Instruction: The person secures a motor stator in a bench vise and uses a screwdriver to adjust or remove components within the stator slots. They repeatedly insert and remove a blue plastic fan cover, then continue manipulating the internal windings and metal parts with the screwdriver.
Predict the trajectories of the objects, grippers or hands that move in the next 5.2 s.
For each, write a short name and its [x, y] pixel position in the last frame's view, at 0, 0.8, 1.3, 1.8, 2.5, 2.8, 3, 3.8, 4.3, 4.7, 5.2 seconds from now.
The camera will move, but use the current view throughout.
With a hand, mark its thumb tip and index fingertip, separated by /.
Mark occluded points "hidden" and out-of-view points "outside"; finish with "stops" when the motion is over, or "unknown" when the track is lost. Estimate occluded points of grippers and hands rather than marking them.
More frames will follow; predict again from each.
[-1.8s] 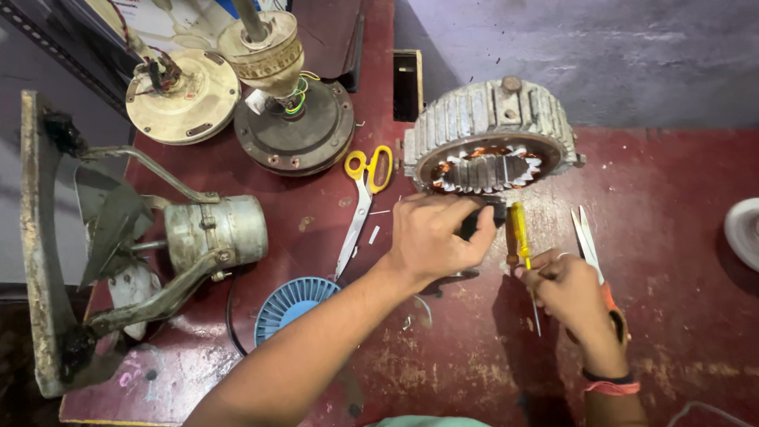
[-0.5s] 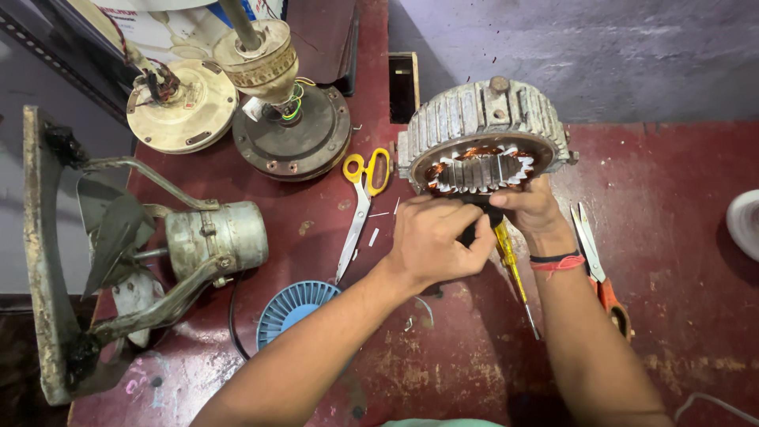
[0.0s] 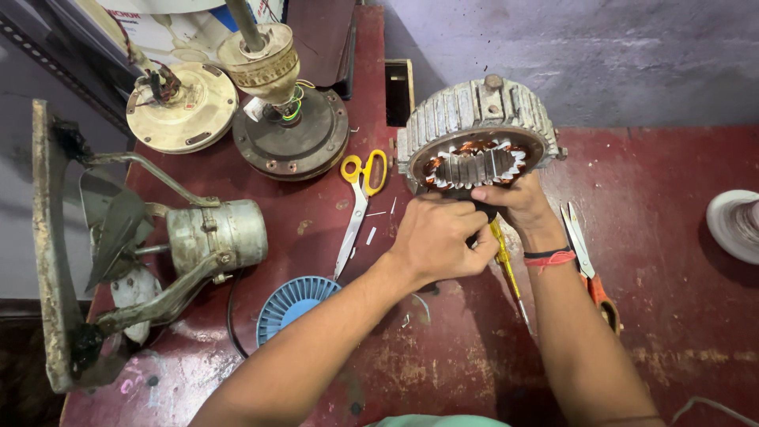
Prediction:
left hand: [487, 228]/[471, 235] [502, 213]/[480, 245] [492, 214]/[494, 241] [522, 269]/[517, 280] [512, 248]/[476, 221] [505, 238]/[508, 241] [509, 364]/[516, 362] [490, 229]/[508, 205] [489, 224]/[492, 207] [467, 214]/[468, 200] [407, 291]/[401, 241]
right hand: [478, 194]/[479, 157] [486, 188]/[484, 146] [481, 190]/[481, 151] [479, 190]/[478, 149] [481, 192]/[481, 150] [480, 193]/[480, 148] [482, 195]/[479, 153] [507, 280]/[524, 255] [524, 245]/[526, 234] [494, 195]/[493, 193] [476, 344]/[485, 333]

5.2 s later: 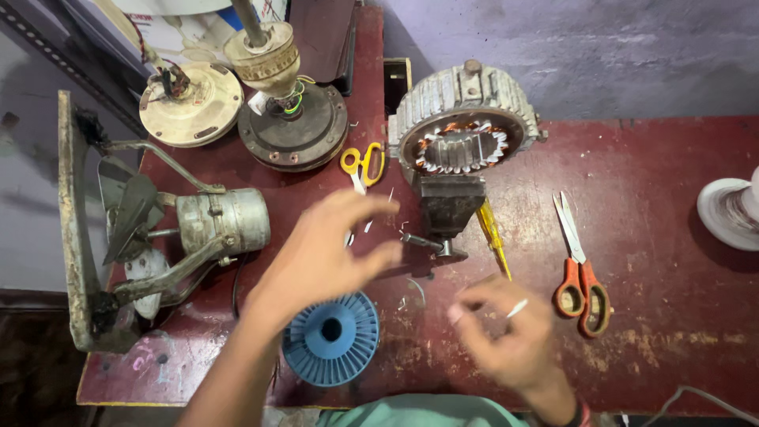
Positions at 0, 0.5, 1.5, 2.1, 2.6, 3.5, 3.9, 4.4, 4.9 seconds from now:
blue plastic spool: [331, 332] [345, 301] [237, 272] [291, 290] stops
left hand: [391, 259]/[385, 214] [341, 345]/[337, 234] [148, 274]/[229, 183] [324, 291]/[270, 239] [362, 223]/[348, 195] [463, 196]/[466, 178] [449, 181]/[450, 152] [451, 172]/[454, 150] [444, 172]/[450, 153]
right hand: [457, 309]/[464, 298] [382, 332]/[375, 286] [499, 327]/[506, 326] [477, 338]/[491, 336] [479, 341]/[477, 323] [489, 190]/[496, 179] [471, 163]/[476, 154] [465, 182]/[480, 169] [472, 180]/[479, 168]

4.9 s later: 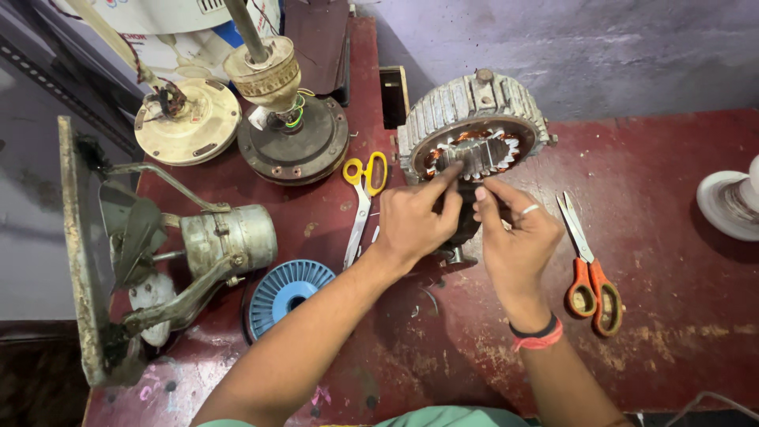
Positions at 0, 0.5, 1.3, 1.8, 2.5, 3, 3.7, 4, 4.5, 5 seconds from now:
left hand: [455, 184]/[460, 165] [366, 88]/[399, 109] [412, 97]/[440, 106] [415, 102]/[444, 107] [419, 103]/[446, 110] [419, 108]/[442, 114] [418, 117]/[436, 120] [416, 114]/[434, 119] [412, 114]/[435, 120] [408, 116]/[428, 102]
right hand: [482, 191]/[488, 179] [471, 175]/[478, 164] [475, 193]/[485, 185] [484, 197]/[492, 187] [485, 202]/[493, 195] [492, 206]/[499, 203] [484, 191]/[559, 150] [471, 175]/[485, 125] [466, 188]/[478, 135] [482, 181]/[485, 130]

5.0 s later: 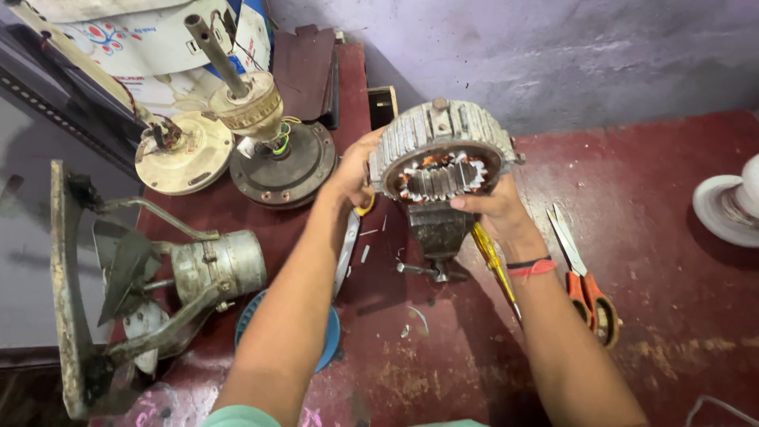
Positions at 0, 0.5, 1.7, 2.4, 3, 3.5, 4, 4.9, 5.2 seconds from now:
left hand: [387, 141]/[407, 126] [428, 210]/[423, 163] [437, 207]/[432, 172] [436, 204]/[429, 168] [436, 206]/[430, 172] [438, 208]/[430, 168] [437, 208]/[430, 174] stops
right hand: [456, 203]/[458, 152] [446, 204]/[449, 163] [458, 202]/[455, 164] [453, 202]/[463, 199] [469, 324]/[472, 325] [476, 229]/[489, 216] [480, 281]/[479, 284] [462, 225]/[468, 226] [463, 382]/[469, 382]

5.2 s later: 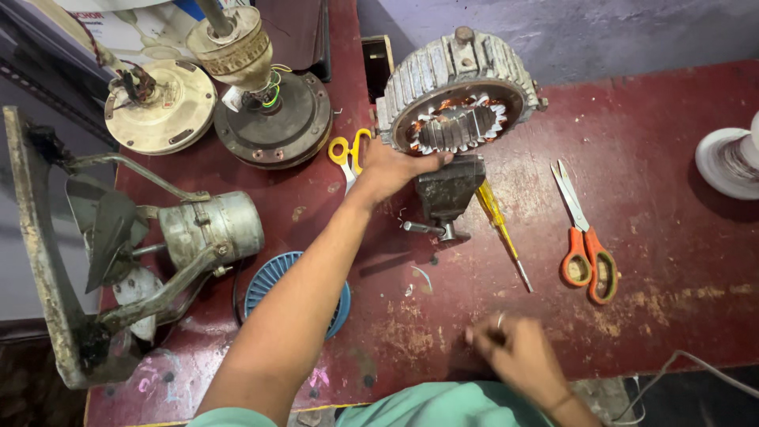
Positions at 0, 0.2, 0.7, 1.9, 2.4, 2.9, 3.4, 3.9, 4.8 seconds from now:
left hand: [448, 160]/[435, 125] [447, 159]/[438, 125] [447, 159]/[437, 125] [445, 158]/[435, 121] [446, 158]/[435, 119] [427, 162]/[387, 75] [466, 189]/[479, 169] [474, 189]/[484, 170] [350, 61]/[405, 78]
right hand: [470, 334]/[475, 334] [494, 314]/[500, 311] [505, 178]/[459, 160] [487, 168]/[468, 154] [480, 385]/[461, 380] [520, 230]/[524, 215] [488, 200]/[500, 181] [507, 241]/[514, 227] [460, 127]/[469, 120]

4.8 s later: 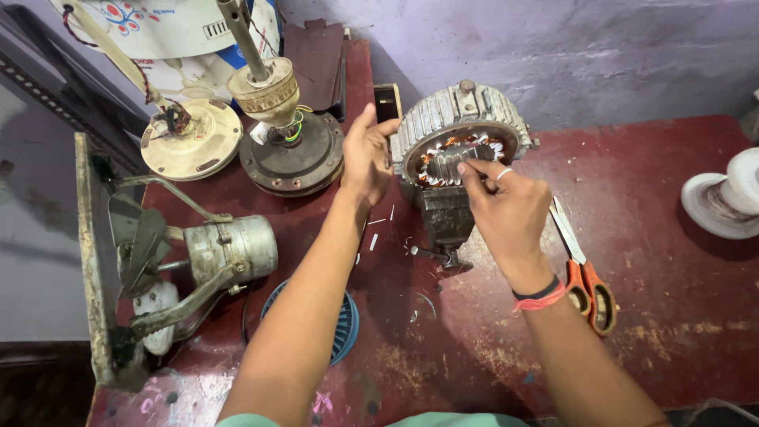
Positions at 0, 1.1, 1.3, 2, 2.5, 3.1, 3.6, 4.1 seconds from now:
left hand: [369, 107]/[416, 122] [398, 103]/[433, 135] [399, 105]/[429, 136] [402, 107]/[430, 134] [407, 111]/[431, 120] [406, 119]/[430, 123] [410, 126]/[431, 123] [410, 127]/[430, 132]
right hand: [464, 165]/[472, 159] [461, 194]/[464, 188] [458, 192]/[461, 187] [469, 193]/[470, 190] [480, 180]/[480, 184] [475, 175]/[475, 189] [477, 184]/[477, 192] [475, 186]/[504, 177]

